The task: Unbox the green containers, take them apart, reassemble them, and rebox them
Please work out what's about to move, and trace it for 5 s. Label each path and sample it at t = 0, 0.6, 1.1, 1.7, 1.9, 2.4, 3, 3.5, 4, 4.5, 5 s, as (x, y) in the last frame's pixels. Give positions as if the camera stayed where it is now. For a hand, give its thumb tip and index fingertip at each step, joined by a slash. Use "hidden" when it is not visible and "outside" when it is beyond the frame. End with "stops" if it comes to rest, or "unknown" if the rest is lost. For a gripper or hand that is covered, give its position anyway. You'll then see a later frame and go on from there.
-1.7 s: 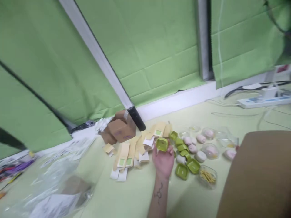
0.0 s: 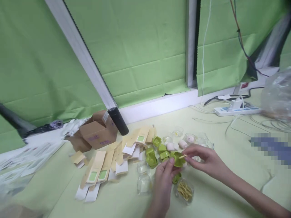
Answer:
green plastic container base: (177, 159) (182, 161) (186, 165) (187, 172) (179, 176) (150, 174) (168, 179) (168, 190) (170, 191) (170, 196) (170, 200)
small yellow loop: (182, 157) hidden hidden (175, 169) (169, 179) hidden hidden hidden hidden hidden hidden
pale pink rounded insert: (181, 166) (181, 166) (181, 166) (181, 166) (181, 166) (181, 166) (176, 168) (172, 187) (173, 189) (176, 195) (176, 198)
left hand: (172, 159)/(178, 158) (181, 162)/(183, 165) (184, 168)/(184, 171) (180, 168)/(175, 170) (170, 178)/(168, 180) (144, 180)/(150, 177) (162, 179)/(164, 169) (163, 182)/(166, 177) (166, 185)/(171, 174) (168, 186)/(175, 183) (169, 191)/(177, 193)
right hand: (187, 162)/(182, 157) (187, 165)/(183, 165) (190, 164)/(189, 170) (189, 182)/(181, 159) (183, 187)/(173, 160) (176, 160)/(175, 160) (180, 176)/(173, 160) (178, 191)/(165, 181) (181, 189)/(165, 181) (179, 205)/(167, 189) (178, 202)/(166, 194)

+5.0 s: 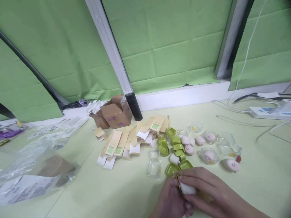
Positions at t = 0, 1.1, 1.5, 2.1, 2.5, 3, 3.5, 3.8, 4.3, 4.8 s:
green plastic container base: (181, 188) (178, 183) (180, 184) (183, 186) (205, 171) (243, 142) (170, 169) (157, 177) (156, 176) (178, 145)
pale pink rounded insert: (188, 188) (178, 185) (182, 186) (183, 183) (207, 163) (247, 135) hidden hidden hidden hidden
clear plastic lid: (155, 169) (155, 169) (155, 169) (155, 169) (155, 169) (155, 169) (155, 173) (153, 182) (152, 182) (172, 148)
left hand: (181, 180)/(188, 184) (185, 183)/(183, 177) (190, 187)/(186, 181) (175, 175)/(183, 173) (188, 170)/(186, 155) (175, 135)/(170, 127) (161, 178)/(152, 163) (160, 188)/(155, 169) (161, 191)/(147, 162) (163, 128)/(152, 110)
right hand: (190, 193)/(179, 182) (193, 191)/(186, 189) (197, 192)/(193, 194) (194, 185)/(185, 179) (207, 170)/(195, 153) (253, 140)/(235, 129) (172, 184)/(161, 161) (160, 192)/(145, 176) (158, 189)/(150, 178) (146, 180)/(148, 175)

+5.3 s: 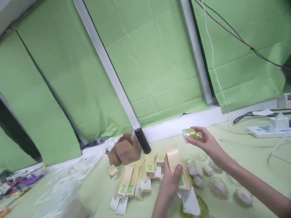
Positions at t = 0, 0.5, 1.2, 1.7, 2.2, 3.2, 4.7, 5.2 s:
green plastic container base: (193, 134) (185, 153) hidden hidden hidden hidden hidden hidden
pale pink rounded insert: (187, 135) (182, 157) hidden hidden hidden hidden hidden hidden
clear plastic lid: (186, 136) (181, 157) hidden hidden hidden hidden hidden hidden
tan carton with green label: (178, 170) (195, 191) (184, 186) (173, 180) (171, 180) outside (198, 144) (199, 143)
left hand: (181, 164)/(170, 151) (200, 196)/(183, 173) (180, 176)/(180, 171) (173, 183)/(175, 178) (167, 176)/(169, 172) outside (170, 193)/(172, 185) (169, 212)/(166, 194)
right hand: (189, 136)/(192, 127) (183, 155)/(182, 152) (181, 167)/(181, 174) outside/(172, 209) (183, 197)/(177, 201) outside (193, 138)/(191, 135) (190, 163)/(183, 161)

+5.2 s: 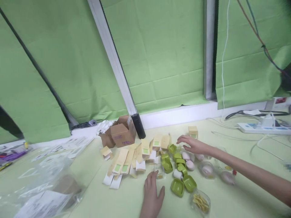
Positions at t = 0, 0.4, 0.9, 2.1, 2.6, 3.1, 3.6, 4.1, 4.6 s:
green plastic container base: (177, 188) (177, 188) (180, 187) (176, 154) (182, 157) (186, 163) (193, 164) (196, 168) (199, 178)
small yellow loop: hidden hidden hidden hidden hidden (196, 157) (194, 162) (191, 167) (188, 173)
left hand: (160, 187)/(158, 173) (168, 187)/(165, 174) (181, 199)/(181, 180) (171, 156)/(173, 151) (178, 159)/(179, 151) (182, 161)/(186, 160) (194, 169)/(193, 163) (194, 169)/(191, 170) (195, 175)/(188, 175)
right hand: (184, 148)/(178, 146) (195, 177)/(192, 181) (203, 194)/(199, 197) (197, 171)/(192, 168) (201, 168)/(201, 171) (198, 158)/(198, 157) (197, 166)/(196, 168) (198, 168)/(197, 171) (201, 189)/(193, 171)

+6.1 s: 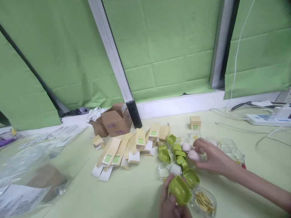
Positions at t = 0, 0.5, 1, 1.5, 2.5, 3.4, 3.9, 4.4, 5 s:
green plastic container base: (180, 190) (183, 193) (188, 211) (187, 216) (188, 214) (185, 216) (185, 214) (194, 210) (166, 183)
pale pink rounded insert: (194, 156) (189, 182) (191, 203) (194, 216) (187, 212) outside (187, 216) (190, 206) hidden
clear plastic lid: (164, 171) (164, 171) (164, 171) (164, 171) (164, 171) (164, 171) (164, 171) (164, 171) (160, 187)
left hand: (175, 192)/(173, 174) (184, 201)/(178, 179) (179, 190)/(191, 190) (185, 196)/(197, 208) (185, 207)/(192, 199) (198, 216)/(193, 210) (197, 216)/(193, 211) (174, 203)/(173, 185) (173, 199)/(163, 180)
right hand: (194, 159)/(197, 156) (196, 193)/(185, 174) (194, 207)/(176, 193) outside/(182, 210) outside/(179, 199) (200, 217)/outside (202, 217)/outside outside/(190, 192) (170, 193)/(158, 177)

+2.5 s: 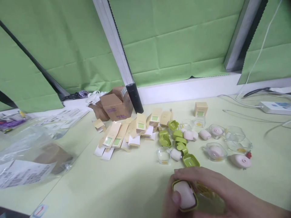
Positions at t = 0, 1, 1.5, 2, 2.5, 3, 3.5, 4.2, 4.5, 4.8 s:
green plastic container base: (186, 197) (181, 197) (182, 196) (192, 194) (164, 167) (165, 167) (172, 149) (185, 118) (176, 124) hidden
small yellow loop: hidden hidden hidden hidden (165, 161) hidden hidden (190, 116) (183, 123) hidden
pale pink rounded insert: (184, 194) (184, 200) (184, 197) (188, 190) hidden hidden hidden (178, 122) hidden hidden
clear plastic lid: (164, 156) (164, 156) (164, 156) (164, 156) (158, 169) hidden hidden (177, 122) hidden hidden
tan carton with green label: (141, 122) (141, 122) (141, 122) (141, 122) (141, 122) (141, 122) (145, 121) (185, 155) (177, 150) (168, 146)
left hand: (182, 190)/(190, 182) (195, 199)/(190, 191) (195, 200)/(190, 193) (172, 187)/(171, 169) (170, 180)/(161, 163) (157, 167)/(152, 147) (166, 115)/(158, 110) (192, 155)/(173, 140) (182, 146)/(172, 131) (167, 137)/(171, 133)
right hand: (194, 213)/(178, 184) (197, 200)/(195, 209) (199, 199)/(198, 206) (196, 202)/(189, 178) (168, 176)/(156, 160) (167, 176)/(157, 162) (164, 165)/(159, 158) (190, 118)/(180, 116) (180, 129)/(176, 130) (182, 136)/(175, 131)

